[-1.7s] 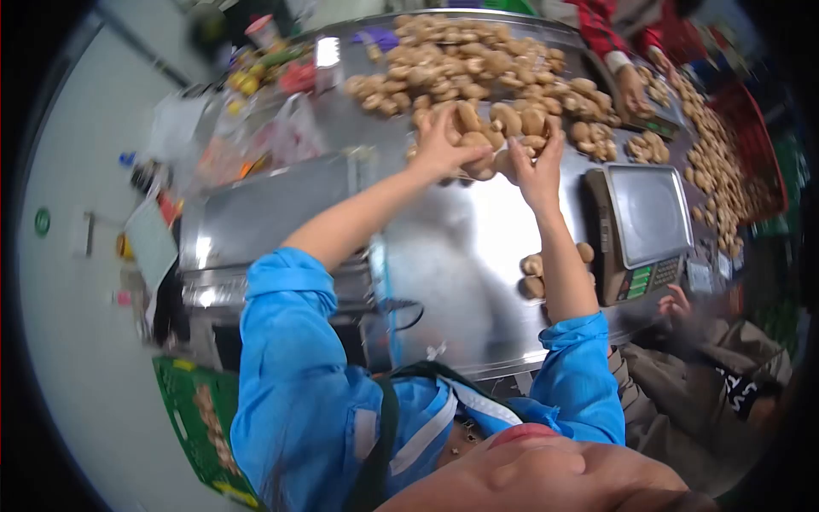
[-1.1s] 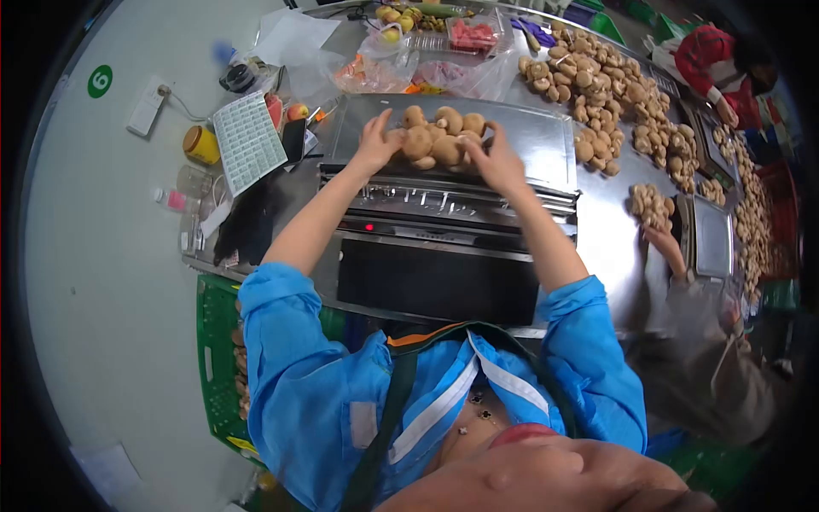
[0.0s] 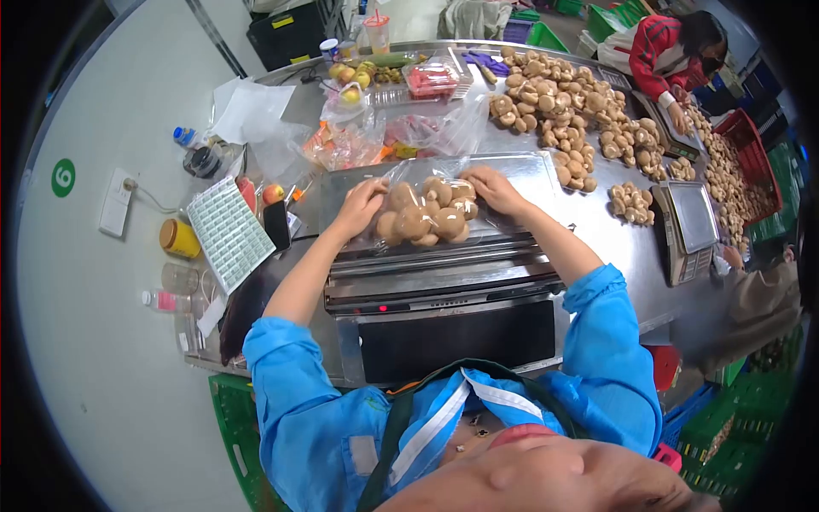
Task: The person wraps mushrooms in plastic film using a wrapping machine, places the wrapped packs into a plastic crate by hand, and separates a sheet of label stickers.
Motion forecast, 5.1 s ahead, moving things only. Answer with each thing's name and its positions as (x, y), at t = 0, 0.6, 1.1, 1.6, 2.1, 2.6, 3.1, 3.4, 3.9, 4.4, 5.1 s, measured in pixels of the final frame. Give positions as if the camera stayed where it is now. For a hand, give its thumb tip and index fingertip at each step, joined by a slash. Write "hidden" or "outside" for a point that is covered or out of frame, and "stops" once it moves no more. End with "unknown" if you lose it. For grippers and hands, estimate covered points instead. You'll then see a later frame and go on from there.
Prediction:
clear tray of mushrooms: (426, 211) (439, 331) (455, 384) (480, 438) (333, 471) (338, 449) hidden hidden hidden hidden hidden
clear tray of mushrooms: (631, 204) (631, 204) (631, 204) (631, 204) (631, 204) (631, 204) (631, 204) (631, 204) (630, 207) (605, 189) (439, 205)
left hand: (382, 196)/(385, 190) (386, 320)/(395, 326) (402, 385)/(403, 399) (482, 455)/(492, 422) (321, 478)/(307, 464) (324, 460)/(327, 461) (481, 424)/(486, 416) (634, 268)/(626, 242) (641, 205)/(626, 187) (608, 199)/(587, 172) (360, 235)/(346, 214)
right hand: (470, 179)/(461, 176) (497, 296)/(487, 314) (498, 374)/(493, 381) (498, 415)/(483, 402) (348, 474)/(330, 452) (361, 446)/(355, 433) (588, 345)/(584, 335) (661, 231)/(662, 226) (646, 206)/(654, 202) (621, 196)/(640, 178) (600, 193)/(607, 184)

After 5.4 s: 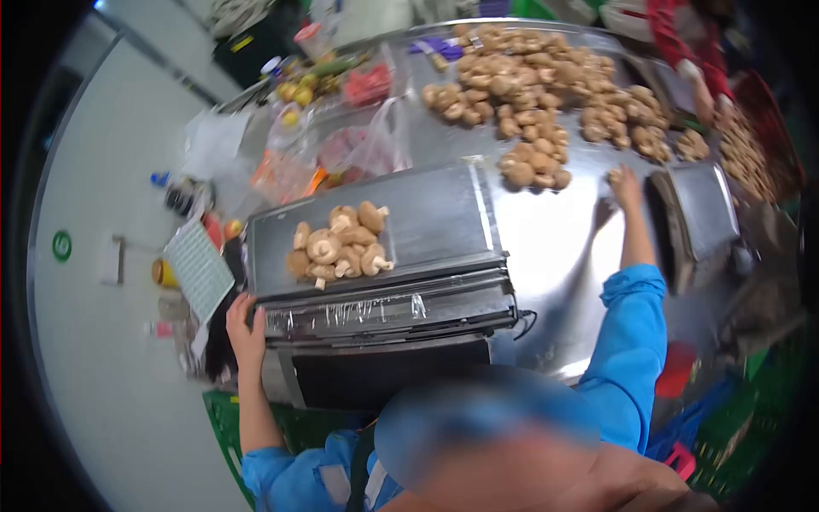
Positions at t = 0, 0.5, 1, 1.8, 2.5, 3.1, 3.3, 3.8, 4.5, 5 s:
clear tray of mushrooms: (339, 244) (339, 244) (339, 244) (339, 244) (339, 244) (334, 313) (363, 371) (383, 418) (354, 474) (283, 489)
single brown mushroom: (616, 177) (567, 142) (305, 213) hidden hidden hidden hidden hidden hidden hidden
left hand: (260, 311)/(251, 300) (271, 322)/(264, 311) unknown
right hand: (615, 182)/(621, 165) (560, 148)/(567, 127) (292, 218)/(312, 199) (426, 291)/(415, 285) (380, 157)/(377, 162) (366, 282)/(371, 286) (403, 345)/(399, 355) (446, 414)/(443, 425) (361, 496)/(342, 458) (271, 494)/(255, 474)

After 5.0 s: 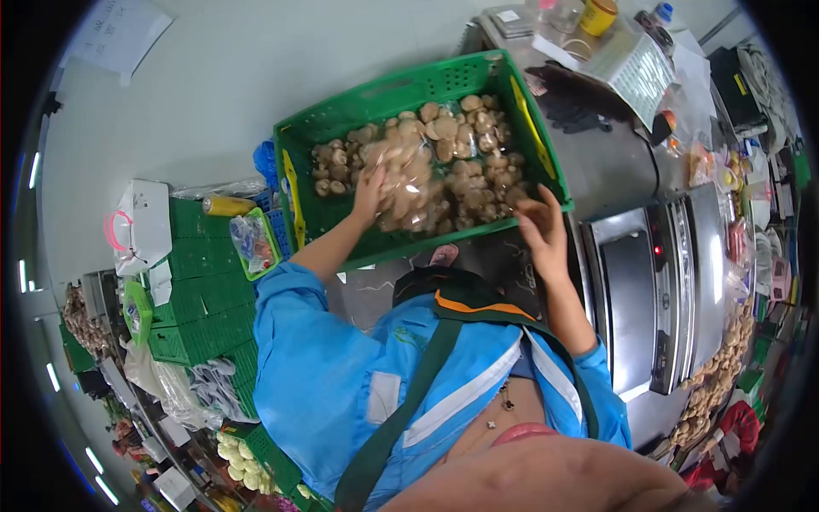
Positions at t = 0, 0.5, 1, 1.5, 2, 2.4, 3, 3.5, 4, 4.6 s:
clear tray of mushrooms: (404, 182) (394, 213) hidden hidden hidden hidden hidden hidden hidden hidden
clear tray of mushrooms: (697, 371) (697, 371) (697, 371) (699, 372) (655, 418) (638, 428) (718, 314) (723, 276) (723, 276) (715, 286)
left hand: (386, 172)/(388, 171) (375, 194)/(361, 199) (641, 362)/(643, 362) (646, 385)/(649, 386) (635, 431)/(641, 430) (637, 433)/(655, 412) (713, 316)/(726, 287) (703, 224)/(709, 236) (755, 221)/(752, 229) (714, 246)/(710, 248)
right hand: (518, 224)/(538, 191) (536, 257)/(547, 244) (660, 407)/(664, 404) (705, 367)/(710, 366) (660, 409)/(667, 408) (643, 439)/(643, 444) (725, 327)/(730, 332) (697, 348)/(707, 336) (747, 356)/(745, 350) (719, 315)/(713, 308)

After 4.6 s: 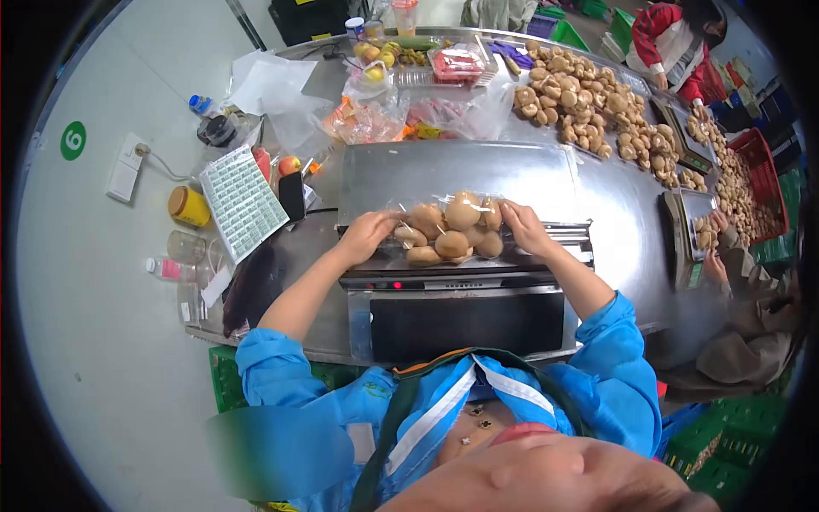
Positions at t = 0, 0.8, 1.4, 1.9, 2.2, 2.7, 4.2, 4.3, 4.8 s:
clear tray of mushrooms: (448, 229) (461, 374) (438, 449) (303, 503) (334, 497) stops
sheet of green label stickers: (242, 205) (242, 205) (242, 205) (242, 205) (242, 205) (242, 205) (277, 270) (301, 311) (321, 421)
left hand: (394, 218)/(402, 214) (417, 368)/(419, 372) (449, 445)/(457, 437) (380, 499)/(377, 488) outside outside (260, 384)/(227, 376) (217, 411)/(180, 408) outside/(267, 511)
right hand: (503, 204)/(493, 206) (494, 366)/(486, 371) (471, 438)/(444, 412) (300, 501)/(296, 483) (330, 498)/(329, 484) (302, 510)/(309, 504) (226, 319)/(220, 297) (239, 364)/(227, 353) (273, 493)/(267, 486)

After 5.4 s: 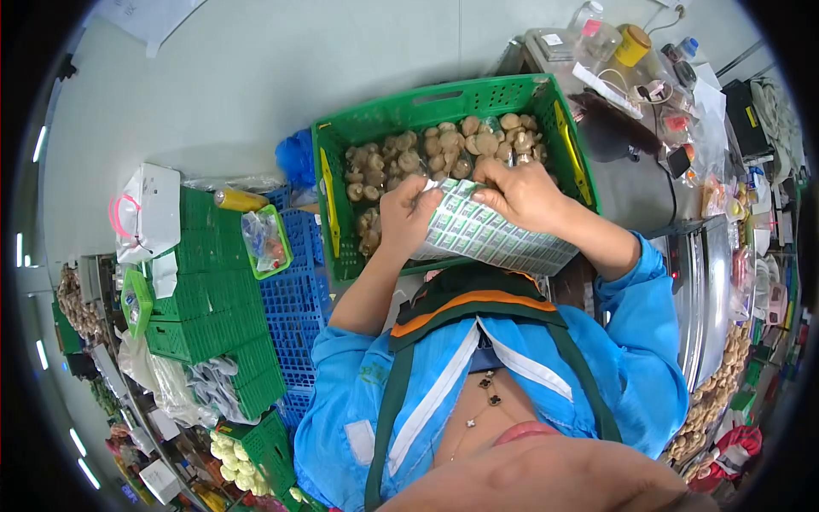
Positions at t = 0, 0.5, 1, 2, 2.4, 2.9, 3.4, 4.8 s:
sheet of green label stickers: (493, 230) (494, 249) (444, 274) (453, 271) (461, 260) (466, 240) (431, 287) (432, 226)
left hand: (438, 191)/(434, 196) (441, 185)/(440, 191) (374, 235)/(374, 240) (358, 252)/(359, 255) (359, 242)/(357, 237) (361, 219)/(362, 226) (363, 311)/(356, 304) (334, 229)/(333, 239)
right hand: (475, 200)/(483, 179) (510, 170)/(512, 167) (530, 152)/(532, 149) (436, 155)/(431, 149) (404, 162)/(399, 158) (364, 199)/(364, 194) (368, 178)/(370, 175) (377, 222)/(375, 208)

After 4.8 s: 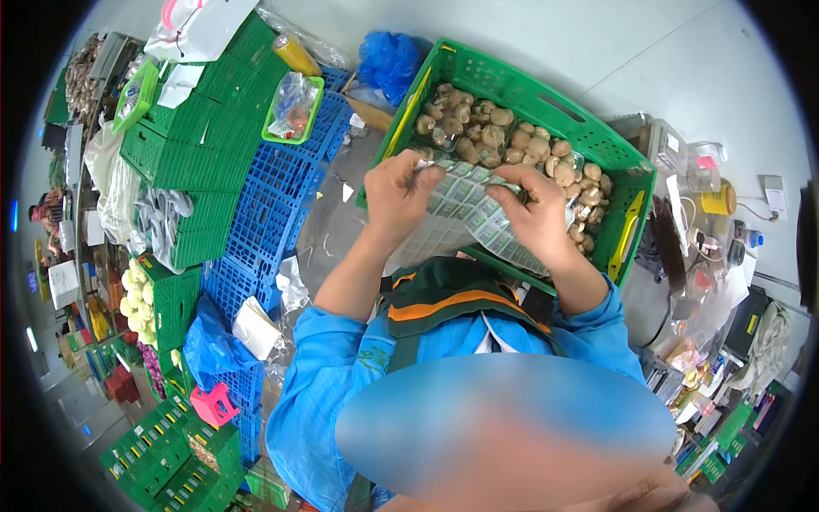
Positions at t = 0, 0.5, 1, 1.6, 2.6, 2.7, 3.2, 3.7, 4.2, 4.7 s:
sheet of green label stickers: (476, 207) (496, 229) (406, 186) (322, 181) (358, 163) (357, 160) (378, 143) (712, 211) (668, 262) (668, 262)
strip of label stickers: hidden hidden (556, 166) (476, 188) (559, 248) (567, 262) (597, 287) (640, 325) hidden hidden
left hand: (443, 168)/(428, 174) (481, 177)/(464, 186) (301, 138)/(308, 147) (212, 206)/(235, 222) (260, 163)/(276, 189) (261, 163)/(279, 186) (302, 135)/(316, 147) (720, 300)/(729, 297) (627, 421)/(630, 421) (521, 508)/(533, 505)
right hand: (487, 193)/(496, 180) (490, 189)/(504, 168) (550, 152)/(551, 152) (474, 210)/(483, 203) (557, 250)/(567, 239) (562, 262)/(570, 247) (583, 258)/(594, 246) (640, 329)/(657, 320) (610, 418)/(611, 425) (495, 510)/(487, 507)

